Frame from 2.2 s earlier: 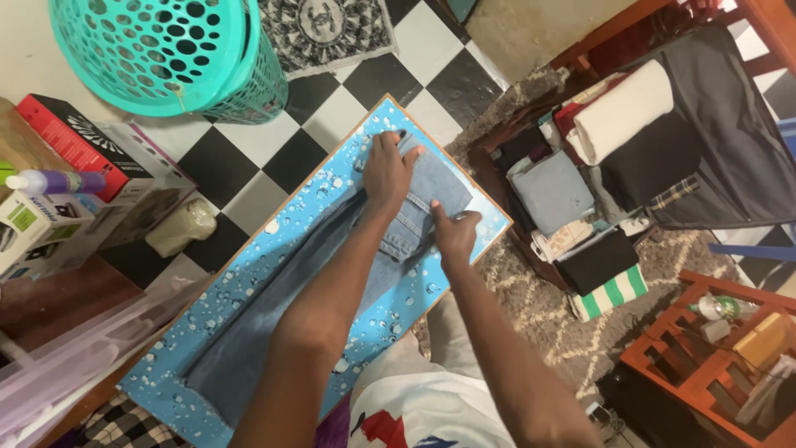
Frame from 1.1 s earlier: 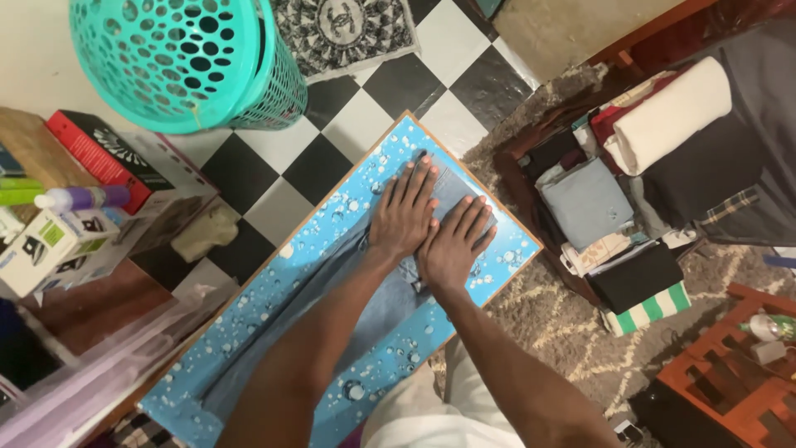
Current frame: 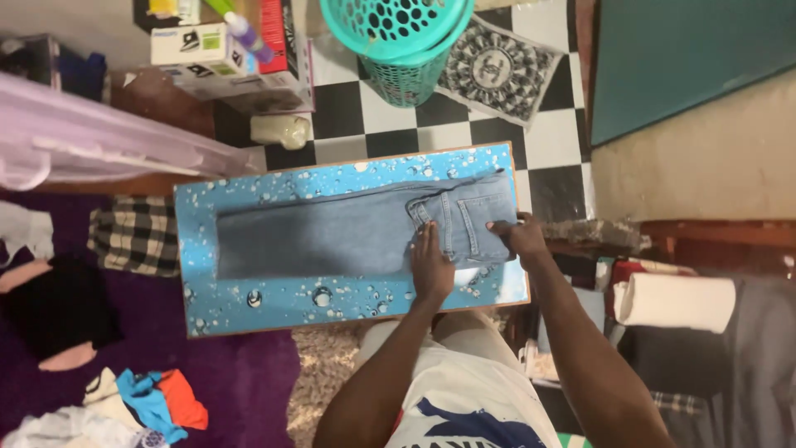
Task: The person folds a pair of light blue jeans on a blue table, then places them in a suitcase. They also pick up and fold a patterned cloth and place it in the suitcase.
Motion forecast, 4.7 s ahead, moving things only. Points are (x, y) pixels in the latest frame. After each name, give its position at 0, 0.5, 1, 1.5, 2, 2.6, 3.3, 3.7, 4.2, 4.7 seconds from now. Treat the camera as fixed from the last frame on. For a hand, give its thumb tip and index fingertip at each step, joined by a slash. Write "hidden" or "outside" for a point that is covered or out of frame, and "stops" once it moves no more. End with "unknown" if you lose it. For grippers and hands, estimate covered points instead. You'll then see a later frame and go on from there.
light blue jeans: (373, 233) (369, 240) (366, 247) (370, 238) (404, 236) (409, 240) (429, 242) (426, 241) (395, 219) (382, 230)
left hand: (443, 255)/(431, 224) (434, 226)/(419, 216) (428, 227)/(439, 224) (404, 207)/(432, 213) (383, 192)/(405, 205) (447, 196)/(424, 189) (463, 180)/(447, 186) (452, 182)/(446, 181) (449, 219)/(440, 190) (443, 231)/(429, 196)
right hand: (492, 227)/(503, 219) (479, 246)/(485, 223) (447, 259)/(467, 232) (392, 259)/(423, 233) (471, 258)/(476, 269) (481, 258)/(464, 262) (504, 253)/(480, 243) (485, 237)/(514, 238) (444, 234)/(482, 211) (442, 244)/(476, 220)

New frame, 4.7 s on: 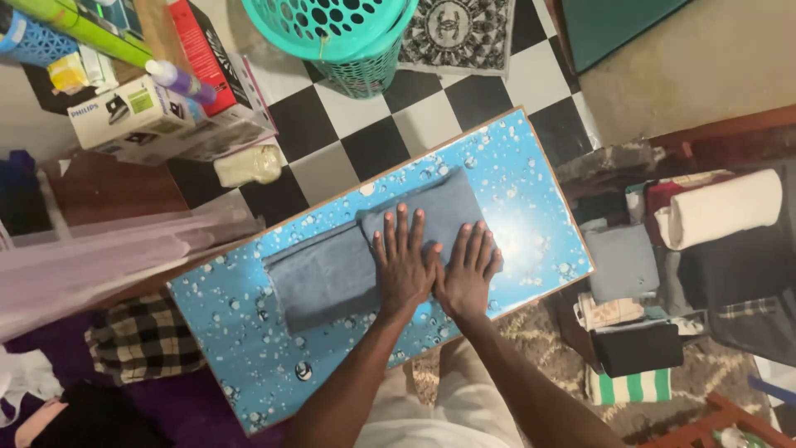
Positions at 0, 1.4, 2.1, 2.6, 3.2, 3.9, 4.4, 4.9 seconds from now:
light blue jeans: (373, 255) (371, 272) (358, 275) (374, 271) (341, 278) (345, 262) (340, 264) (383, 259)
left hand: (439, 246)/(418, 211) (284, 285)/(241, 278) (276, 293)/(272, 281) (287, 300)/(289, 293) (301, 305)/(289, 271) (391, 272)/(361, 236) (344, 258)/(315, 232) (323, 255)/(352, 251)
right hand: (438, 258)/(469, 228) (410, 259)/(448, 229) (351, 304)/(348, 279) (355, 295)/(348, 276) (369, 305)/(355, 284) (403, 298)/(383, 271) (382, 307)/(361, 281) (347, 303)/(330, 279)

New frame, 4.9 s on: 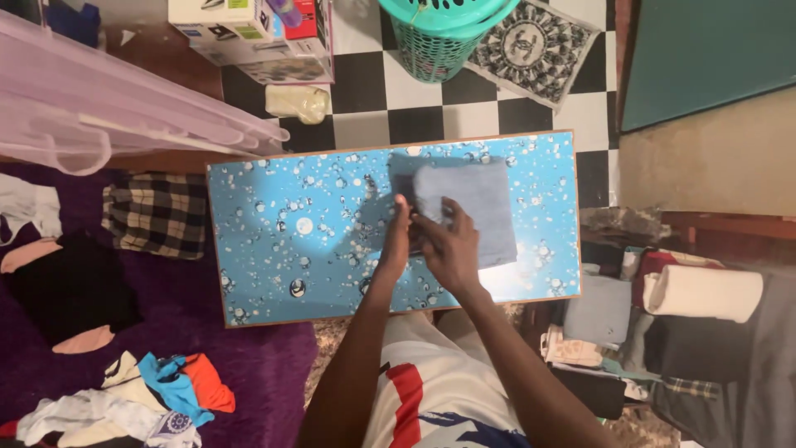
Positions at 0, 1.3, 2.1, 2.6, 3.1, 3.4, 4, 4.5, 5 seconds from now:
light blue jeans: (460, 214) (443, 215) (448, 202) (456, 199) (451, 194) (454, 198) (484, 224) (505, 255) (555, 272)
left hand: (397, 202)/(417, 206) (440, 208)/(425, 180) (444, 199)/(425, 171) (436, 207)/(392, 196) (416, 197)/(389, 205) (412, 197)/(391, 213) (456, 206)/(432, 206) (477, 232)/(455, 230) (528, 242)/(502, 244)
right hand: (430, 244)/(419, 219) (454, 199)/(470, 173) (453, 193)/(477, 162) (489, 229)/(503, 224) (492, 223)/(499, 216) (502, 220)/(503, 215) (522, 251)/(516, 248) (536, 283)/(528, 279) (581, 307)/(574, 302)

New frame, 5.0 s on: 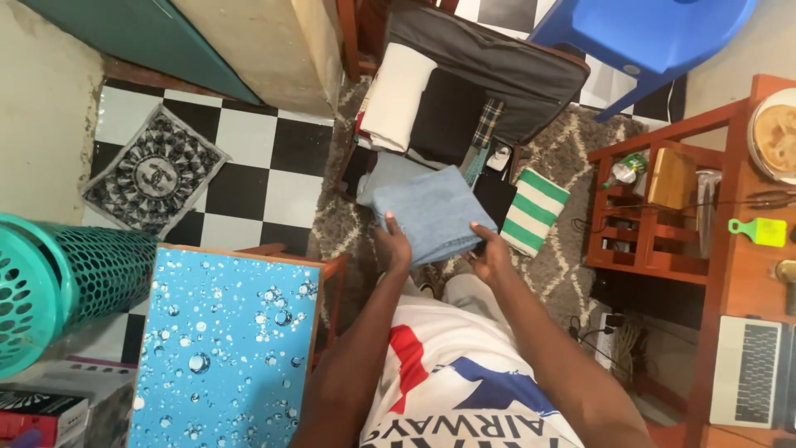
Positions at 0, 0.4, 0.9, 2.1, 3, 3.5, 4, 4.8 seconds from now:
light blue jeans: (435, 215) (472, 242) (484, 264) (515, 236) (523, 229) (522, 228) (525, 230) (519, 228)
folded pale grey ripped jeans: (388, 177) (388, 177) (388, 177) (436, 172) (448, 169) (440, 165) (325, 227) (331, 262)
left hand: (390, 214)/(384, 229) (428, 222)/(419, 237) (442, 236)/(439, 248) (442, 185)/(431, 194) (446, 183)/(434, 193) (443, 172)/(435, 170) (338, 241)/(330, 233) (449, 206)/(439, 204)
right hand: (475, 226)/(476, 222) (533, 245)/(504, 246) (511, 269)/(505, 271) (535, 248)/(533, 250) (541, 239)/(541, 244) (541, 239)/(539, 244) (548, 241)/(543, 240) (541, 236)/(541, 238)

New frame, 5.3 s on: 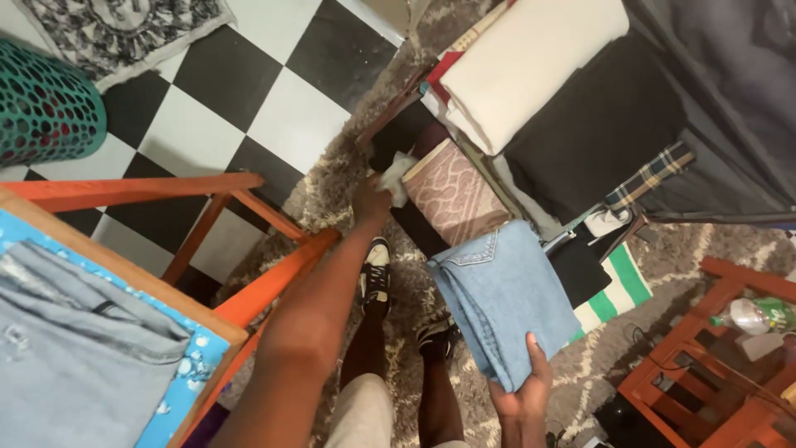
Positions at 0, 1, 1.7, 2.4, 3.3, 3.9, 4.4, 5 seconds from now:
light blue jeans: (504, 301) (385, 329) (498, 370) (568, 348) (590, 372) (470, 422) (478, 440) (562, 431)
small pale mint cloth: (397, 178) outside outside stops
pink patterned cloth: (454, 193) (454, 193) (454, 193) (474, 185) (454, 264) outside outside outside
left hand: (387, 188)/(381, 173) outside (244, 438)/(271, 429) (470, 205)/(457, 207) (445, 290)/(458, 258) outside outside (476, 392)/(479, 363)
right hand: (531, 339)/(521, 322) (428, 408)/(431, 348) (533, 437)/(524, 399) (596, 397)/(585, 376) (628, 435)/(615, 405) outside/(502, 447) outside outside

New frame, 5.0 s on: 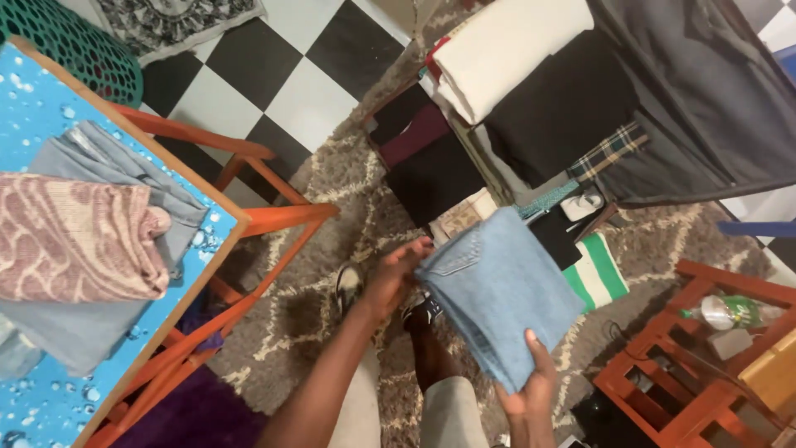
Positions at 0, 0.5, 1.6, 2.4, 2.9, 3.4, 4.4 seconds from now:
light blue jeans: (501, 296) (515, 283) (500, 270) (492, 272) (475, 254) (452, 220) (447, 173)
folded black garment: (435, 178) (423, 171) (440, 157) (402, 122) (408, 113) (374, 95) (374, 95)
left hand: (415, 246)/(429, 241) (404, 178)/(397, 192) (433, 180)/(412, 165) (385, 117)/(389, 116) (388, 59)/(380, 60) (415, 188)/(409, 205) (442, 174)/(439, 140)
right hand: (528, 337)/(524, 321) (534, 321)/(528, 313) (517, 302)/(510, 292) (508, 306)/(502, 298) (487, 288)/(487, 280) (464, 246)/(460, 249) (418, 208)/(447, 181)

